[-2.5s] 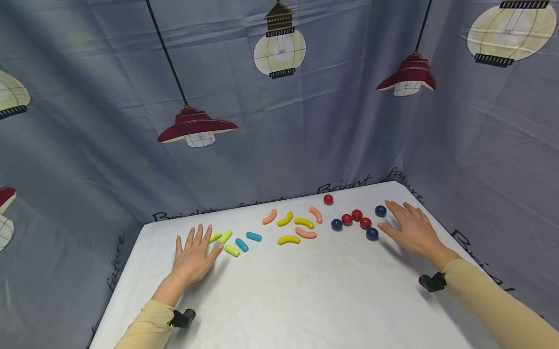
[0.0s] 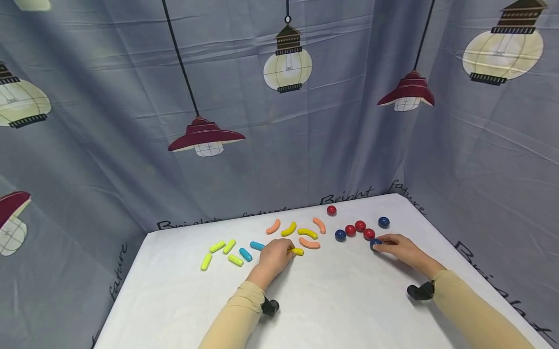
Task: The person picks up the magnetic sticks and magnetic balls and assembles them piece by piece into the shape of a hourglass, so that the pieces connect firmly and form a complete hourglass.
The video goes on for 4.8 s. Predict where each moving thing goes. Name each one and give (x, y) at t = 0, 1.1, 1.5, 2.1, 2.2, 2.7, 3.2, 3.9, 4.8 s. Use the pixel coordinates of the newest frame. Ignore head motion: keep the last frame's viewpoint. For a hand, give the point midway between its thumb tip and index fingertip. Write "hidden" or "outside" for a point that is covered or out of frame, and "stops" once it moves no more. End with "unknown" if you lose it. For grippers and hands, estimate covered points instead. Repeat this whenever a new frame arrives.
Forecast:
yellow curved magnetic stick: (294, 251) (293, 266) (292, 267) (291, 268) (291, 268) (291, 275) (283, 283) stops
dark blue magnetic ball: (376, 243) (375, 252) (347, 259) (311, 266) (310, 266) (306, 267) (294, 268) stops
pink curved magnetic stick: (309, 244) (309, 244) (309, 244) (309, 244) (309, 244) (309, 244) (309, 244) (308, 243) (324, 259)
left hand: (299, 254) (298, 269) (298, 270) (297, 272) (297, 272) (297, 276) stops
right hand: (383, 244) (380, 253) (350, 260) (314, 269) (313, 268) (311, 269) (300, 270) (312, 245) (321, 263)

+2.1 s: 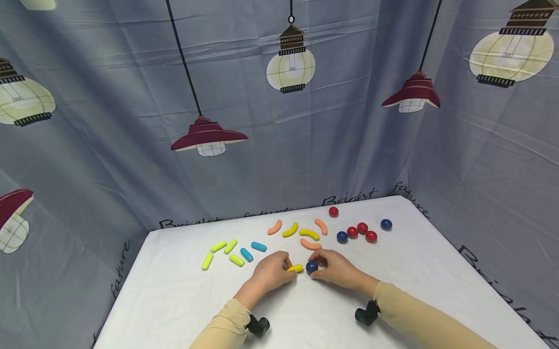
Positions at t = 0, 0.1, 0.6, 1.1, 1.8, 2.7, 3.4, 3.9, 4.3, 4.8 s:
yellow curved magnetic stick: (292, 269) (292, 269) (291, 276) (284, 284) (282, 285) stops
dark blue magnetic ball: (312, 268) (311, 267) (307, 269) (295, 270) (295, 271) stops
pink curved magnetic stick: (310, 245) (310, 245) (310, 245) (310, 245) (310, 245) (325, 261) (331, 265) stops
right hand: (315, 270) (314, 270) (312, 271) (300, 271) (313, 247) (322, 265) (336, 265) (339, 271) (335, 270) (335, 271)

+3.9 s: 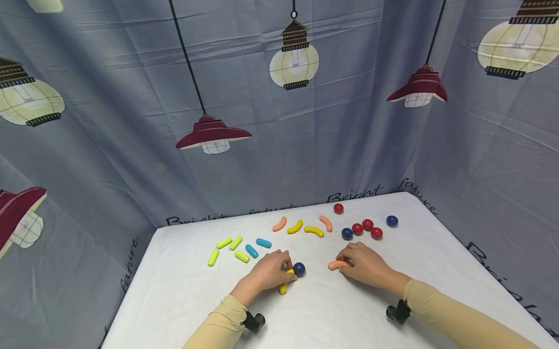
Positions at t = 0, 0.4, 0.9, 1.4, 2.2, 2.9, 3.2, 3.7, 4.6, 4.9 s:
yellow curved magnetic stick: (285, 280) (284, 280) (283, 281) (283, 281) (283, 282) (284, 283) (284, 284) (286, 286) (292, 307) (293, 311)
dark blue magnetic ball: (299, 269) (299, 269) (298, 270) (298, 270) (298, 271) (297, 271) (297, 270) (296, 271) (289, 285) (287, 289)
pink curved magnetic stick: (339, 265) (338, 266) (336, 266) (336, 265) (325, 266) (316, 267) (314, 267) (314, 268) (301, 271) (296, 272)
right hand: (344, 267) (340, 266) (339, 268) (339, 268) (328, 269) (319, 270) (317, 271) (326, 274) (313, 272) (307, 273)

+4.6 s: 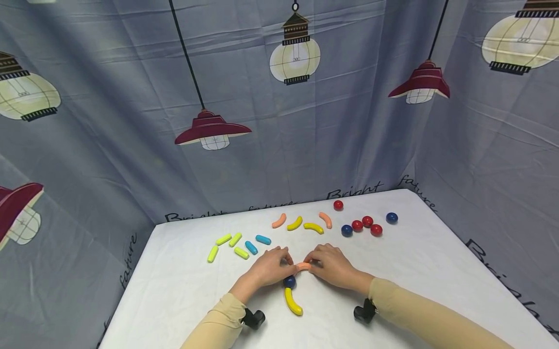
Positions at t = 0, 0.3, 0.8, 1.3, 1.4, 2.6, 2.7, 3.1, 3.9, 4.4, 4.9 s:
dark blue magnetic ball: (391, 218) (391, 218) (391, 218) (391, 218) (391, 218) (391, 218) (391, 218) (391, 218) (394, 225) (378, 221) (330, 251)
right hand: (312, 269) (307, 270) (306, 270) (308, 270) (309, 269) (401, 212) (400, 213) (400, 214) (401, 225) (382, 221) (334, 254)

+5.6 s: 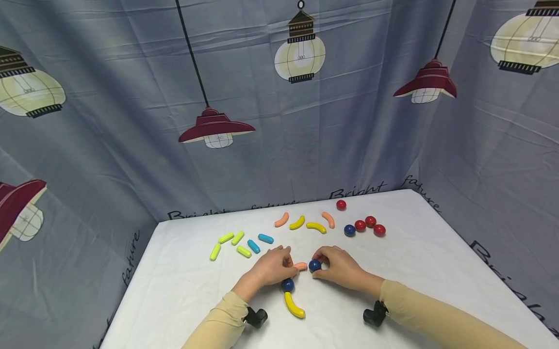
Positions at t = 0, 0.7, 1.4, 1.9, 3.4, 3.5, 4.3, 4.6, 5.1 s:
yellow curved magnetic stick: (292, 307) (294, 310) (311, 312) stops
dark blue magnetic ball: (287, 285) (289, 287) (296, 297) stops
pink curved magnetic stick: (295, 269) (294, 269) (290, 278) stops
dark blue magnetic ball: (314, 266) (312, 265) (302, 264) stops
yellow curved magnetic stick: (316, 226) (316, 226) (316, 226) (316, 226) (315, 241) (317, 243) (319, 261) stops
right hand: (318, 270) (317, 269) (307, 266) (311, 259) (319, 244) (320, 248) (321, 264) stops

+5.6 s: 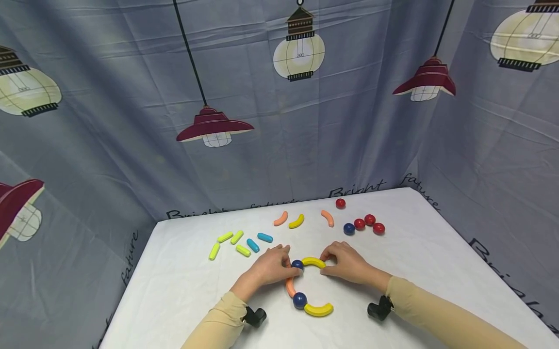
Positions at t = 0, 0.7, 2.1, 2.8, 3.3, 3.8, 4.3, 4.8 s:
yellow curved magnetic stick: (319, 311) (330, 309) hidden (335, 305) stops
dark blue magnetic ball: (300, 301) (309, 306) hidden (315, 310) stops
pink curved magnetic stick: (290, 284) (293, 293) hidden (295, 304) stops
dark blue magnetic ball: (297, 267) (295, 273) hidden (289, 283) stops
yellow curved magnetic stick: (314, 262) (310, 262) hidden (298, 266) stops
red magnetic ball: (378, 229) (378, 229) (378, 229) (379, 229) (377, 231) (378, 236) (353, 243) (323, 258)
right hand: (327, 268) (320, 265) (391, 214) (388, 225) (384, 230) (384, 237) (359, 244) (327, 261)

